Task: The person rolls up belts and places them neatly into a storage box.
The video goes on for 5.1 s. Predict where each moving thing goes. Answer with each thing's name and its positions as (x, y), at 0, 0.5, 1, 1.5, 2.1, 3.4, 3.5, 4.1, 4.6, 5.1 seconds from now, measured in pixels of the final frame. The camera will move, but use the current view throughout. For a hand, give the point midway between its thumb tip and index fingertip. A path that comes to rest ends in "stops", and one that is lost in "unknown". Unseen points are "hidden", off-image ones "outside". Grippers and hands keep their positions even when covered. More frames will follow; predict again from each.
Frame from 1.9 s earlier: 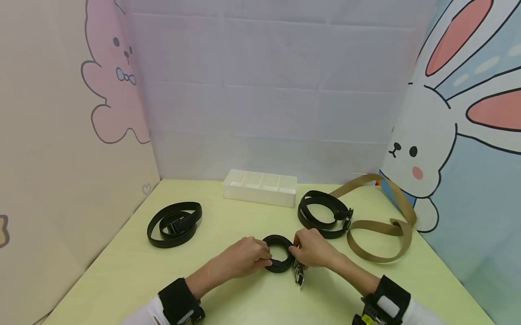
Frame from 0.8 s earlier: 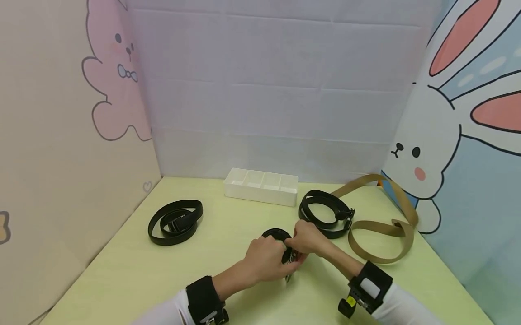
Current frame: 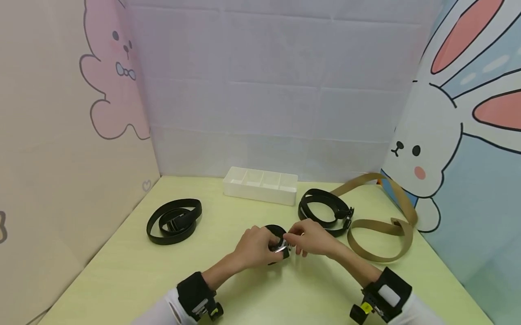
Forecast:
black belt with silver buckle: (277, 242) (276, 220) (280, 217) (287, 211) (289, 205) (291, 171) (291, 171) (286, 177) (286, 178) (285, 182)
left hand: (273, 255) (278, 224) (281, 223) (285, 211) (286, 207) (288, 179) (288, 180) (284, 188) (282, 189) (281, 183)
right hand: (285, 240) (284, 214) (286, 212) (292, 205) (291, 201) (291, 175) (291, 176) (289, 182) (287, 180) (285, 185)

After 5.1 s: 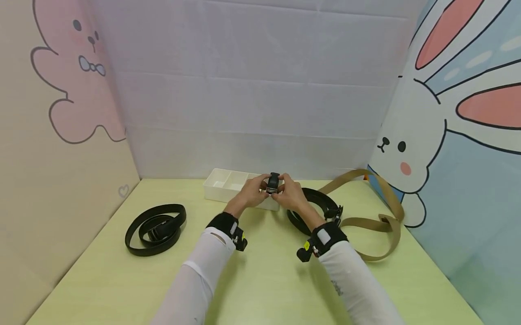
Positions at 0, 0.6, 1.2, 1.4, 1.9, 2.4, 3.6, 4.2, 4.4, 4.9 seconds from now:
black belt with dark buckle: (313, 209) (313, 209) (313, 209) (315, 214) (312, 217) (292, 241) (271, 264) (263, 258) (257, 256) (253, 253)
left hand: (269, 184) (269, 184) (290, 199) (299, 211) (296, 228) (274, 261) (257, 283) (246, 264) (231, 255) (224, 265)
right hand: (274, 186) (275, 185) (302, 205) (310, 216) (308, 232) (290, 261) (300, 266) (311, 250) (318, 242) (318, 233)

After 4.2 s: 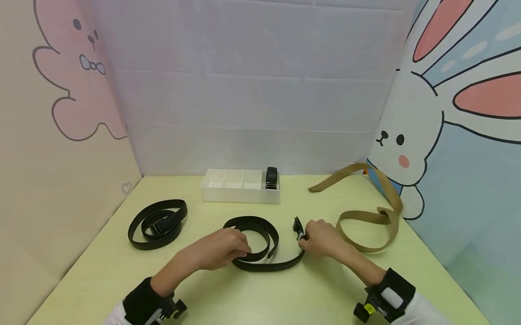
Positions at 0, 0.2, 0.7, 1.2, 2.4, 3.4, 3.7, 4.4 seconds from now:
black belt with dark buckle: (259, 245) (253, 242) (251, 240) (254, 241) (258, 246) (266, 234) (274, 243) (264, 234)
left hand: (246, 256) (231, 248) (225, 257) (235, 249) (251, 231) (249, 198) (260, 213) (233, 224)
right hand: (309, 243) (317, 234) (317, 226) (310, 226) (273, 236) (282, 219) (290, 222) (307, 224)

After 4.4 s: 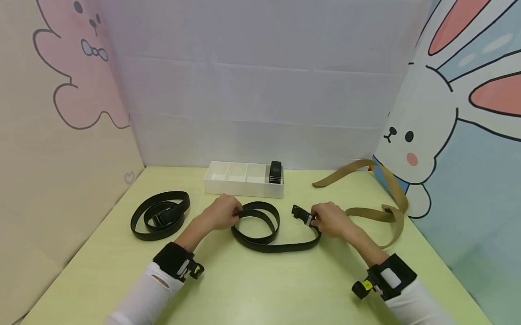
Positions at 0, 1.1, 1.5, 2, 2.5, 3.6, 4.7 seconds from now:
black belt with dark buckle: (267, 229) (267, 240) (266, 235) (264, 238) (268, 233) (269, 232) (276, 236)
left hand: (236, 218) (267, 223) (255, 221) (254, 225) (245, 231) stops
right hand: (310, 221) (284, 221) (260, 266) (267, 265) (311, 236) (259, 265) (321, 241)

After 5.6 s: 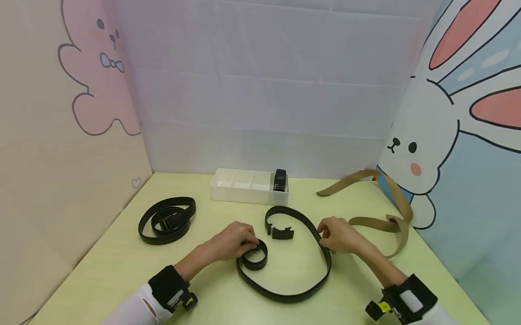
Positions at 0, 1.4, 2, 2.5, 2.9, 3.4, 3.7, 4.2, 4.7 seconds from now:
black belt with dark buckle: (281, 253) (259, 247) (266, 239) (264, 243) (265, 246) (267, 248) (268, 243) (272, 240) (276, 249)
left hand: (256, 246) (261, 244) (262, 245) (265, 246) (268, 246) (264, 237) (248, 239) (243, 268) (270, 273)
right hand: (318, 236) (275, 280) (302, 249) (275, 247) (270, 243) (271, 243) (279, 241) (289, 230) (282, 228)

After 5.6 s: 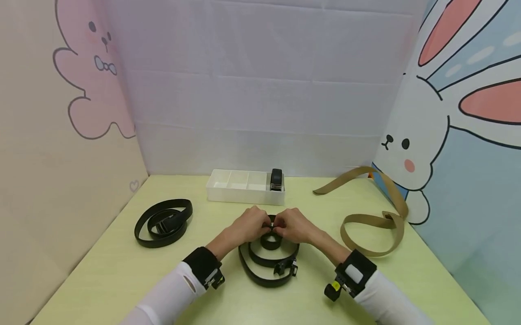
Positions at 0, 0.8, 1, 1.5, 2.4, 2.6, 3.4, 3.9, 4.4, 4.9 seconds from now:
black belt with dark buckle: (269, 253) (264, 239) (262, 238) (261, 240) (261, 243) (265, 243) (268, 242) (270, 243) (267, 248) (264, 252)
left hand: (268, 230) (253, 231) (250, 230) (245, 233) (246, 234) (246, 234) (244, 233) (246, 234) (251, 238) (266, 239)
right hand: (274, 228) (266, 267) (286, 256) (314, 239) (276, 269) (295, 267) (313, 263) (319, 242) (307, 239) (267, 225)

